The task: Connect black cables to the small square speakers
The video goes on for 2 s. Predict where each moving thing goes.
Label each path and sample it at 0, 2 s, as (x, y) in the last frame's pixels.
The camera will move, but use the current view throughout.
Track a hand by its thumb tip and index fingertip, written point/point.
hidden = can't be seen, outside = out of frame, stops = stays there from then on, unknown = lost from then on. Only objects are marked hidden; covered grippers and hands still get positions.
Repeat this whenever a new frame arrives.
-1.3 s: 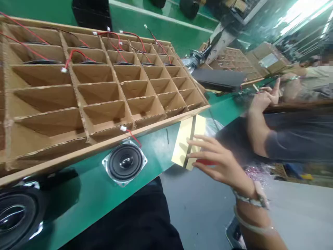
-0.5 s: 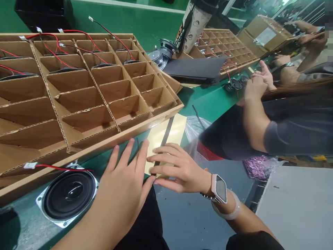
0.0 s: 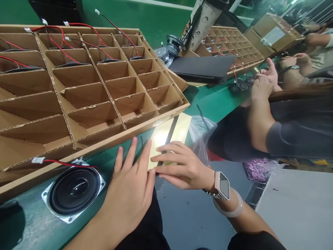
yellow backing sheet: (169, 141) (148, 161)
left hand: (151, 168)/(153, 142) (142, 195)/(147, 160)

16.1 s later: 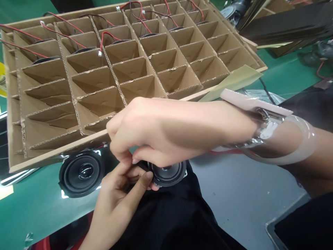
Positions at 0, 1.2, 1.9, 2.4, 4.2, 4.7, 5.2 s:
small square speaker: (168, 169) (174, 174) (163, 176) (164, 159) hidden outside outside
small square speaker: (82, 174) (82, 174) (82, 174) (82, 174) hidden outside outside
left hand: (152, 171)/(153, 172) (155, 171)/(155, 180) (150, 164)/(159, 178) (151, 167)/(148, 170) unknown
right hand: (140, 150)/(139, 163) (150, 155)/(144, 162) (155, 157)/(149, 162) (158, 166)/(150, 136) unknown

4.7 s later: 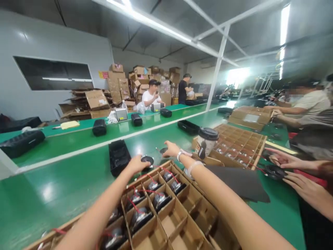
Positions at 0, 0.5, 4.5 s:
small square speaker: (164, 151) (168, 167) hidden
small square speaker: (147, 161) (143, 190) hidden
left hand: (150, 163)/(147, 159) (125, 239)/outside unknown
right hand: (162, 150)/(165, 146) (169, 186)/(177, 183) unknown

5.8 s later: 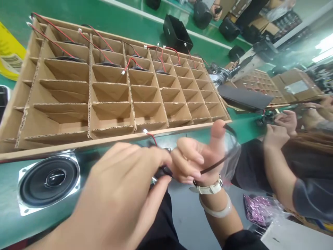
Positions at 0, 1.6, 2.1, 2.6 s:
small square speaker: (162, 167) hidden (153, 167) (153, 169)
thin black strip: (221, 160) (203, 177) (225, 168) (212, 146)
right hand: (217, 115)/(197, 162) (234, 155)/(182, 143) (304, 146)/(219, 119) unknown

